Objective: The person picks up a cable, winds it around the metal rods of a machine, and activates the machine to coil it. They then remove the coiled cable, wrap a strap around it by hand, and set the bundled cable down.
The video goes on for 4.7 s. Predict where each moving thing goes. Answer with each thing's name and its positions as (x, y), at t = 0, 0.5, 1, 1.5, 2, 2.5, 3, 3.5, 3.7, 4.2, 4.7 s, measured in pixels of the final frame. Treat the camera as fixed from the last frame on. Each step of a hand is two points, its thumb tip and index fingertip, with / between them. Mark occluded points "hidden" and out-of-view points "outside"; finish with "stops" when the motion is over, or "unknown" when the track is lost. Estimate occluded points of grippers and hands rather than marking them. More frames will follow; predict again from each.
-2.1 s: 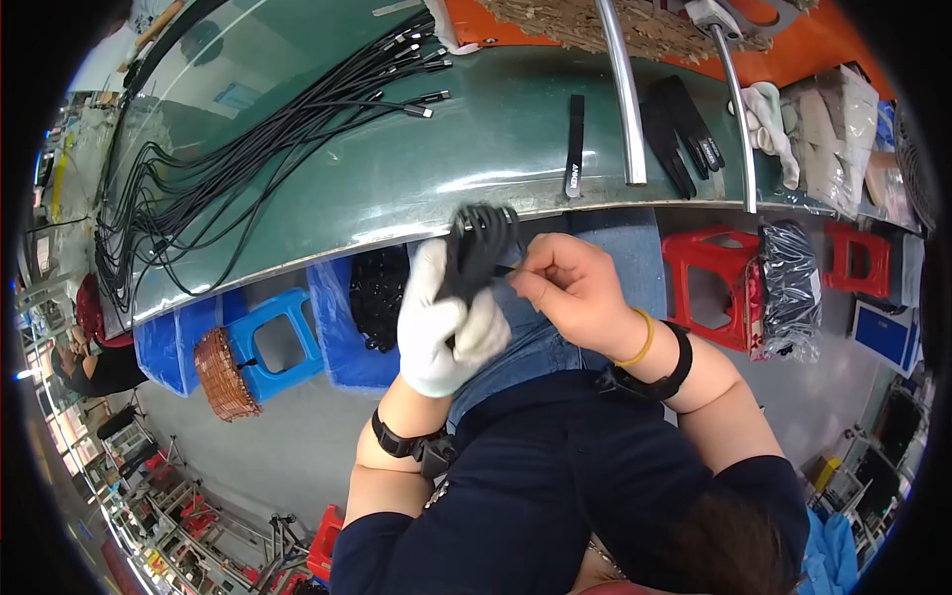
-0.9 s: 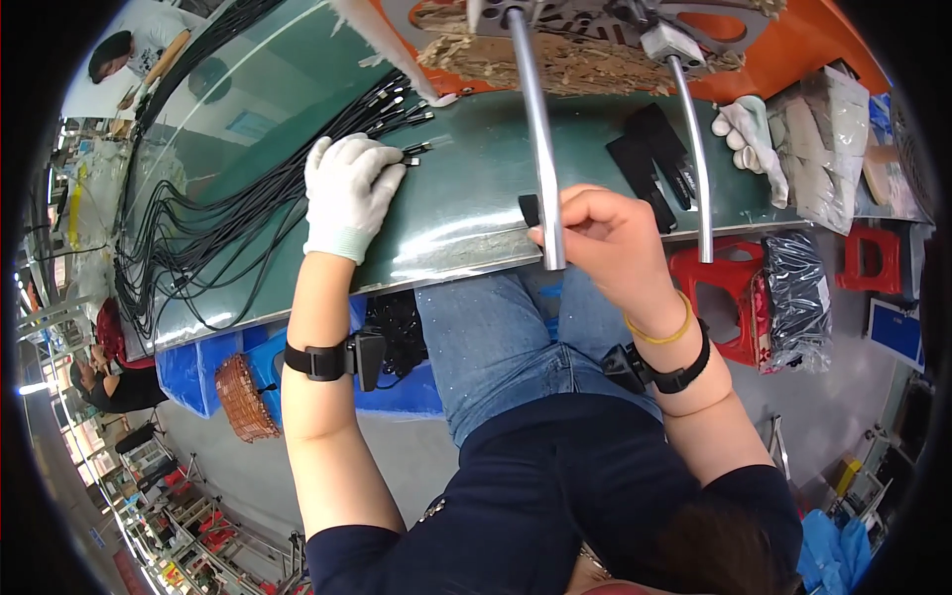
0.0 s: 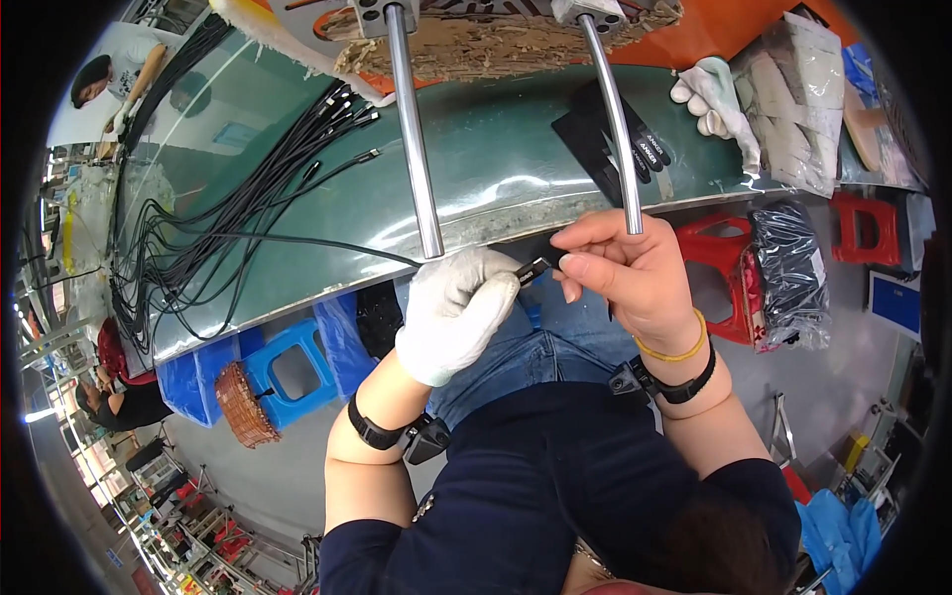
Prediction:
black USB cable: (283, 238) (287, 252) (270, 268) (222, 282) (287, 132) (506, 46) (477, 66) (487, 161) (540, 343) (545, 349) (525, 282)
black hook-and-loop strap: (555, 254) (559, 278) hidden hidden hidden hidden hidden hidden hidden (600, 332) (574, 262)
left hand: (507, 274)/(512, 283) (503, 286)/(509, 296) (531, 364)/(527, 347) (388, 42)/(385, 15) (256, 164)/(258, 138) (456, 142)/(485, 94) (542, 70)/(551, 38) (551, 153)/(557, 130) (566, 379)/(579, 327) (575, 404)/(583, 378) (565, 340)/(549, 346)
right hand: (571, 265)/(556, 237) (572, 281)/(553, 248) (555, 376)/(552, 348) outside (752, 62)/(738, 59) (687, 118)/(680, 95) (599, 127)/(582, 101) (630, 163)/(623, 152) (595, 369)/(603, 331) (546, 337)/(566, 326) (566, 307)/(572, 212)

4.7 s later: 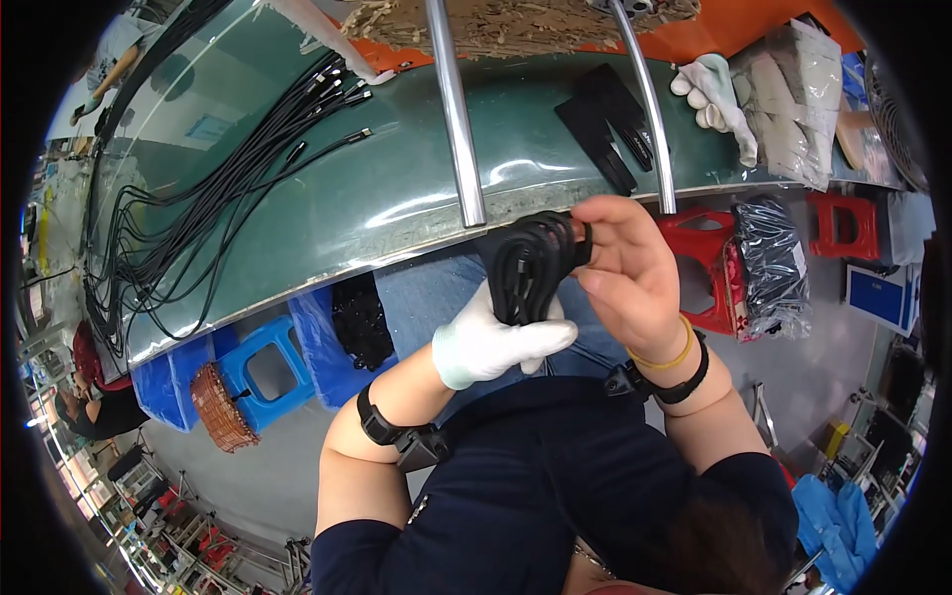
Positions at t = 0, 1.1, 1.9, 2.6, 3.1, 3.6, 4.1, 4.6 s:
black USB cable: (528, 268) (497, 261) (575, 383) (526, 297) (527, 312) (502, 302) (558, 377) (519, 281)
black hook-and-loop strap: (583, 245) (593, 298) (553, 330) (538, 384) (545, 387) (524, 339) (526, 343) (508, 314)
left hand: (569, 328)/(550, 335) (543, 321)/(528, 317) (533, 382)/(525, 353) (531, 374)/(520, 365) (533, 376)/(513, 378) (525, 393)/(490, 402) (530, 391)/(519, 367) (541, 367)/(515, 369)
right hand: (575, 292)/(579, 195) (555, 299)/(556, 277) (557, 370)/(535, 349) (557, 262)/(543, 240) (526, 342)/(502, 321) (541, 289)/(530, 258) (535, 367)/(511, 357) (519, 308)/(514, 295)

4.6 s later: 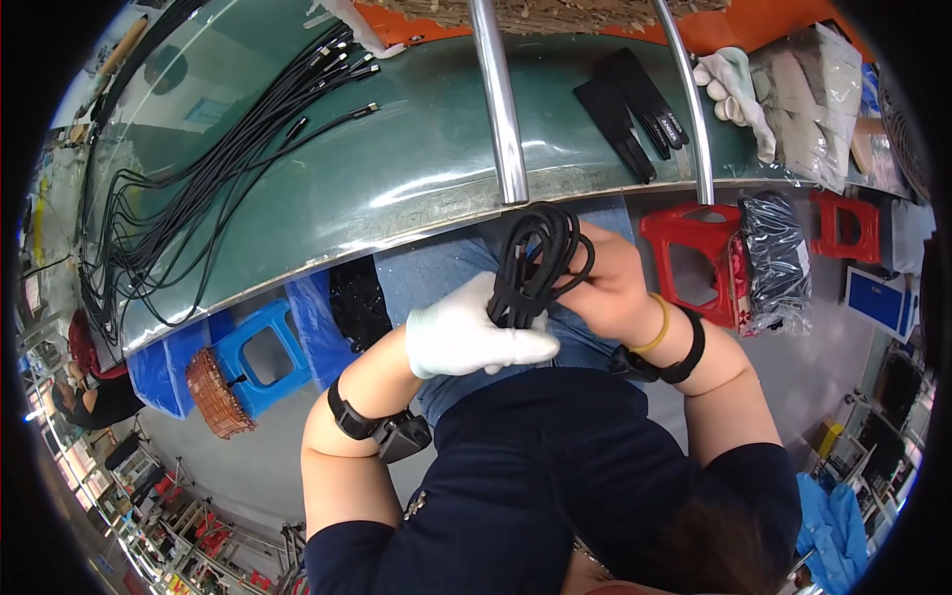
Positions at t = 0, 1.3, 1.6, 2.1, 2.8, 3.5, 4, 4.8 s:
black USB cable: (306, 141) (306, 141) (306, 141) (306, 141) (267, 180) (291, 235) (288, 230) (201, 148)
black hook-and-loop strap: (619, 128) (612, 113) (538, 140) (566, 165) (617, 216) (626, 258) (616, 309) outside
black hook-and-loop strap: (605, 134) (598, 116) (525, 144) (536, 156) (543, 153) stops
left hand: (554, 358)/(525, 359) (367, 355)/(346, 344) (504, 282)/(501, 236) (528, 201)/(523, 146) (411, 165)/(396, 162) (559, 288)/(542, 291) (576, 310)/(558, 302) outside
right hand: (532, 296)/(527, 281) (611, 183)/(613, 160) (563, 196)/(560, 167) (592, 103)/(590, 80) (626, 214)/(602, 179) (630, 271)/(613, 232) (605, 320)/(587, 289) outside

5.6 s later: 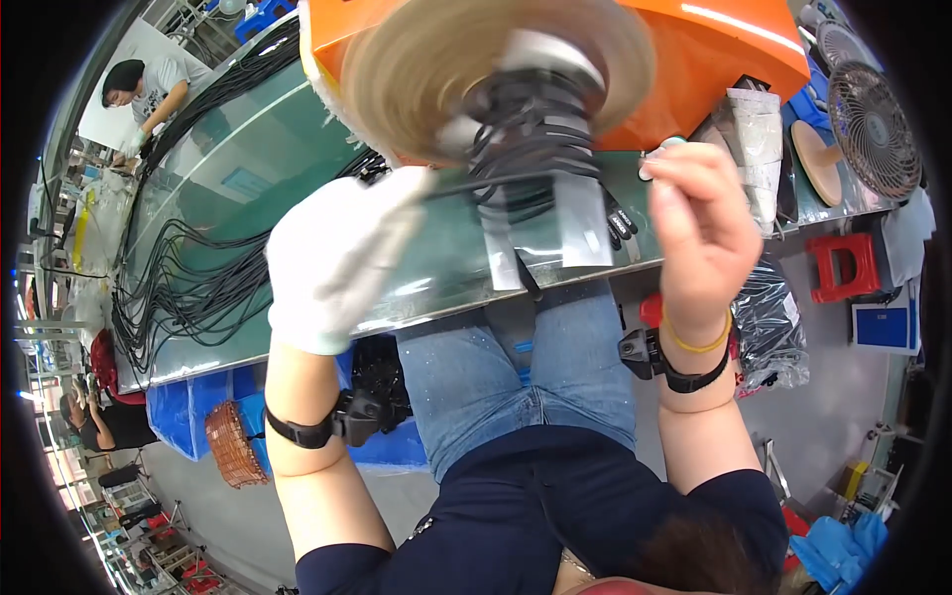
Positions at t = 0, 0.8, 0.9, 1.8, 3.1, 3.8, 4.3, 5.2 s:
black USB cable: (528, 149) (496, 146) (491, 148) (524, 378) (543, 383) (469, 373) hidden hidden
black USB cable: (310, 269) (310, 269) (310, 269) (310, 269) (310, 269) (310, 269) (310, 269) (331, 294)
black hook-and-loop strap: hidden hidden hidden hidden (513, 393) (457, 379) hidden hidden
black hook-and-loop strap: (527, 277) (527, 277) (527, 277) (527, 277) (527, 277) (527, 277) (497, 231) (539, 290)
left hand: (410, 209)/(425, 177) (536, 131)/(546, 111) (517, 133)/(530, 113) (551, 415)/(559, 409) (535, 425)/(526, 423) (456, 375)/(443, 353) (366, 385)/(358, 365) (510, 319)/(516, 326)
right hand: (666, 179)/(657, 156) (577, 110)/(572, 101) (561, 118)/(559, 106) (518, 357)/(527, 350) (533, 373)/(517, 365) (474, 401)/(466, 402) (515, 223)/(518, 214) (566, 309)/(549, 283)

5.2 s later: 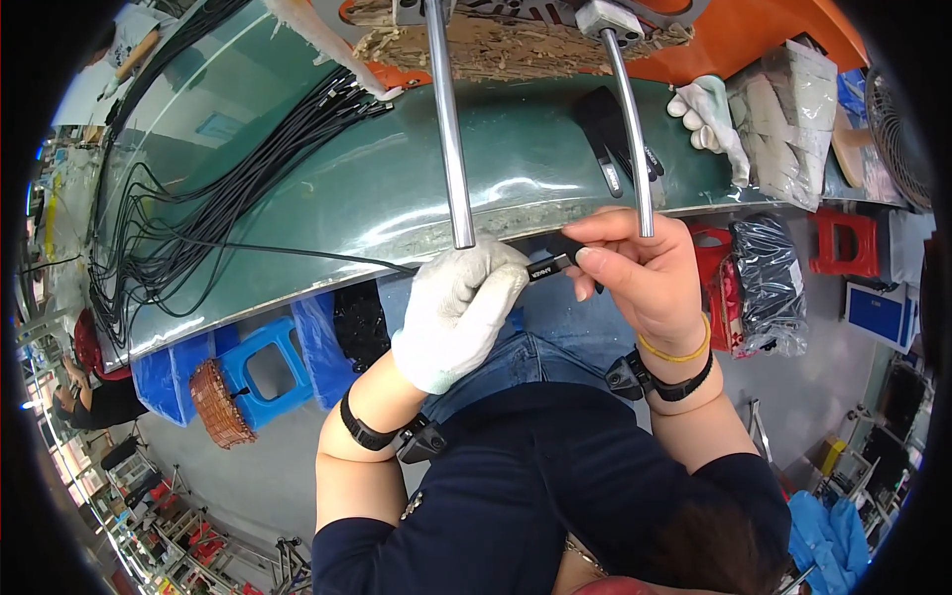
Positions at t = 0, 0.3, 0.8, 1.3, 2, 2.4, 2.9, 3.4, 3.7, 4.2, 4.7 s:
black USB cable: (283, 250) (281, 249) (246, 265) (239, 166) (512, 66) (568, 73) (505, 42) (546, 347) (539, 360) (518, 289) (482, 309)
black hook-and-loop strap: (562, 247) (584, 237) hidden hidden hidden hidden hidden hidden hidden hidden hidden
left hand: (511, 271)/(517, 278) (508, 274)/(512, 277) (536, 363)/(542, 327) (433, 37)/(424, 10) (327, 149)/(329, 101) (557, 181)/(547, 94) (524, 22)/(564, 17) (565, 378)/(591, 342) (565, 399)/(583, 364) (552, 374)/(533, 365) (509, 393)/(487, 372)
right hand: (583, 264)/(563, 229) (588, 266)/(573, 232) (575, 365)/(561, 352) (618, 7)/outside (765, 130)/(763, 103) (628, 164)/(612, 139) (600, 9)/outside (589, 366)/(602, 348) (525, 353)/(545, 338) (536, 286)/(540, 250) (533, 339)/(512, 315)

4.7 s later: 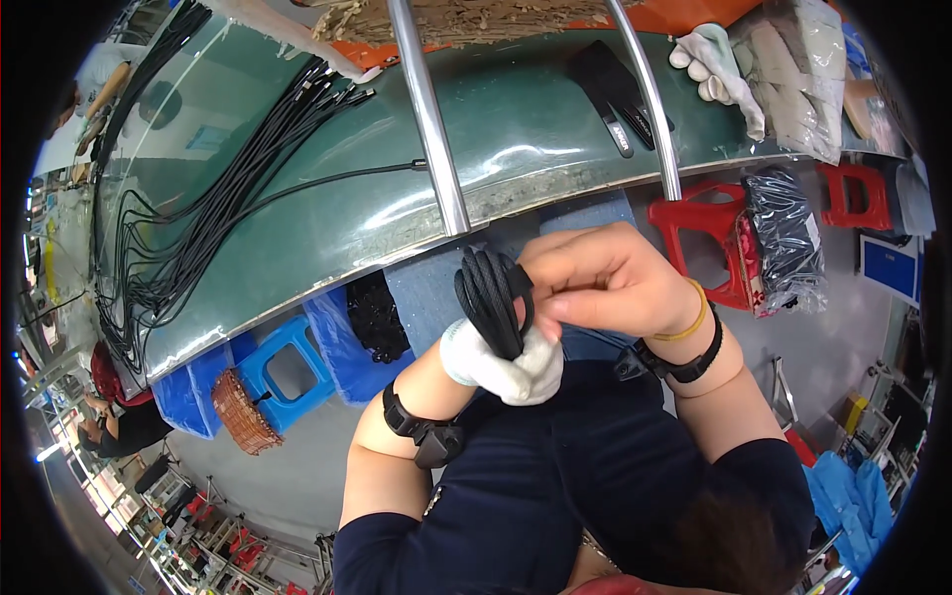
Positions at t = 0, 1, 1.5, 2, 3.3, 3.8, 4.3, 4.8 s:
black USB cable: (491, 297) (532, 319) (479, 290) (470, 291) (513, 277) (505, 315) (548, 369) (541, 249)
black hook-and-loop strap: hidden hidden (560, 266) (523, 260) (588, 282) (574, 296) (569, 314) (510, 278)
left hand: (529, 383)/(504, 360) (539, 333)/(520, 314) (516, 324)/(495, 318) (529, 340)/(503, 343) (530, 336)/(555, 327) (552, 355)/(540, 349) (543, 397)/(528, 393) (542, 289)/(528, 285)
right hand: (550, 323)/(524, 300) (574, 318)/(575, 305) (599, 288)/(563, 276) (599, 239)/(542, 208) (563, 308)/(560, 290) (549, 316)/(539, 300) (578, 307)/(556, 311) (559, 310)/(535, 292)

